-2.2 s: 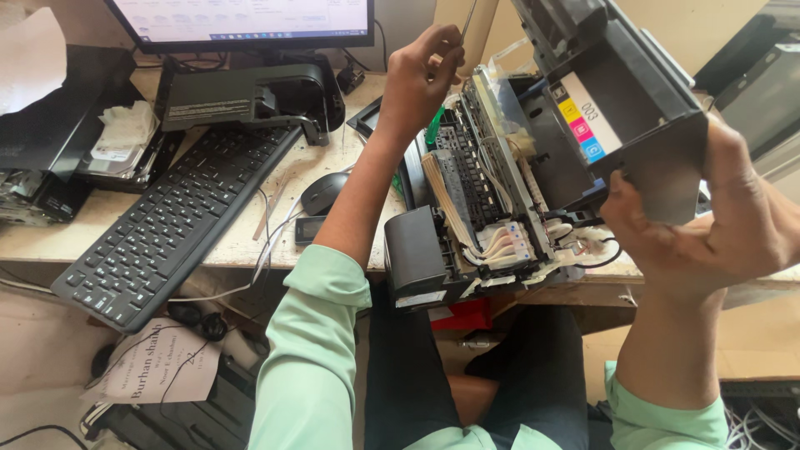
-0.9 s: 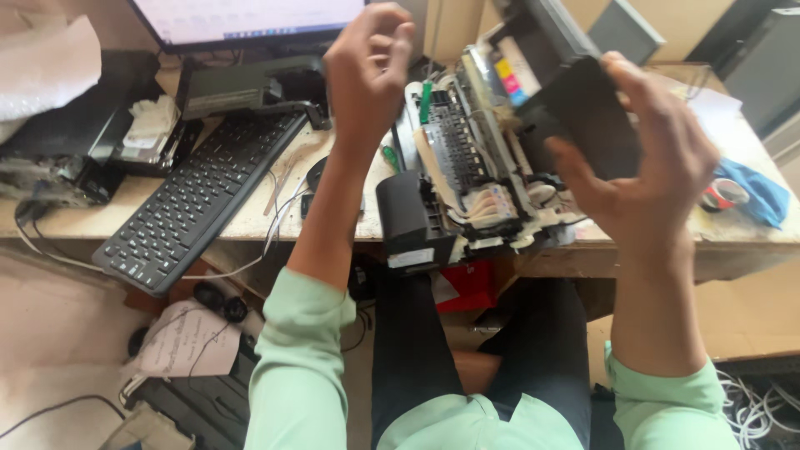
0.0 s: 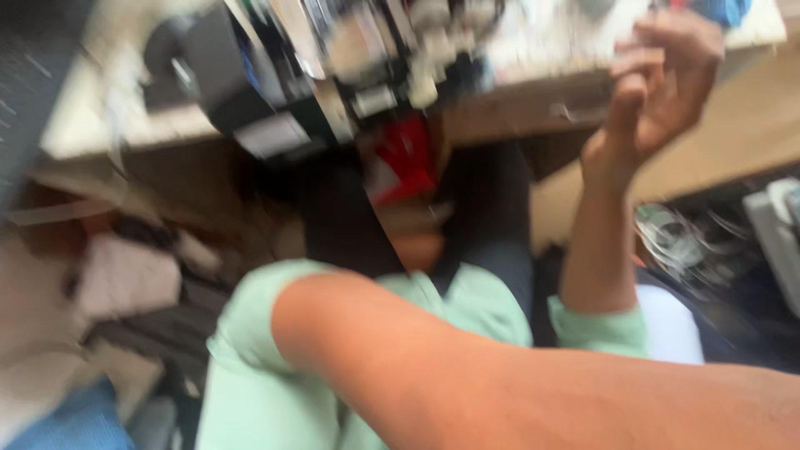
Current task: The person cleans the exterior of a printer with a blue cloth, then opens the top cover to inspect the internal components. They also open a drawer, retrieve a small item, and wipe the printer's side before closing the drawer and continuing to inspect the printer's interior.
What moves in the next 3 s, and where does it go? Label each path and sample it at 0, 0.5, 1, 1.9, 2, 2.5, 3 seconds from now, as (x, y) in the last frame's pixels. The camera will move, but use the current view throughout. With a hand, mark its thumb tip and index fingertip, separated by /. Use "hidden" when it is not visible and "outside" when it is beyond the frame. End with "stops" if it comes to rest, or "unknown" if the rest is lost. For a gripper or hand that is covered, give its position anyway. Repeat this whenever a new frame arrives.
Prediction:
left hand: outside outside outside outside outside (400, 288)/(394, 224) (113, 121)/(77, 90)
right hand: (636, 93)/(667, 27) (687, 89)/(723, 3) (682, 122)/(718, 29) (634, 124)/(665, 38) (619, 115)/(646, 36) (459, 135)/(471, 134) (367, 207)/(370, 204)

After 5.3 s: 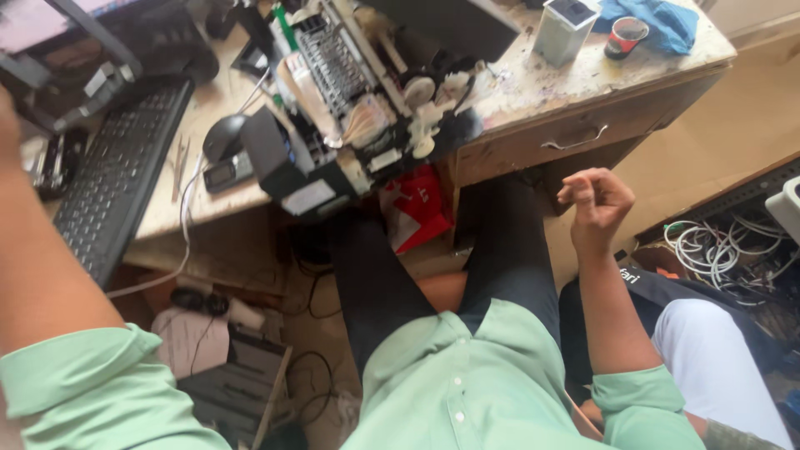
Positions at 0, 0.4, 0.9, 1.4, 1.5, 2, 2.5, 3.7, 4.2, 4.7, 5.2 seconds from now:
black inkjet printer with hinged top: (356, 90) (356, 90) (356, 90) (356, 90) (356, 90) (369, 87) (368, 96) (373, 75) (371, 75) stops
black plastic printer casing panel: (88, 69) (152, 56) (153, 42) (167, 58) (145, 72) stops
left hand: (29, 53)/(23, 20) (106, 38)/(113, 20) (134, 53)/(127, 13) (144, 58)/(130, 41) (164, 78)/(163, 68) (427, 143)/(427, 138) (425, 149)/(424, 145) (315, 138)/(314, 133) stops
right hand: (578, 176)/(569, 184) (537, 175)/(537, 185) (518, 164)/(520, 170) (475, 96)/(479, 78) (471, 93)/(470, 73) (461, 123)/(466, 89) (467, 125)/(475, 113) (473, 77)/(476, 62) (478, 74)/(478, 61) (481, 87)/(482, 76) (474, 77)/(473, 62)

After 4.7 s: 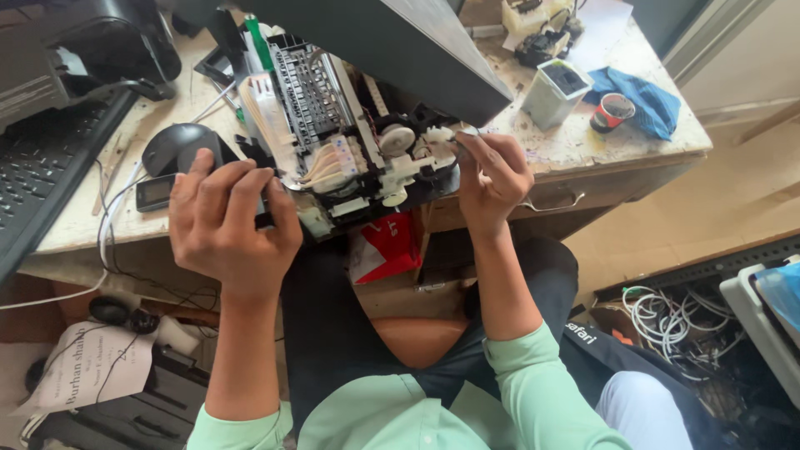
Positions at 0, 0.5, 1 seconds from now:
right hand: (464, 143)/(467, 134) (458, 133)/(459, 118) (463, 130)/(460, 115)

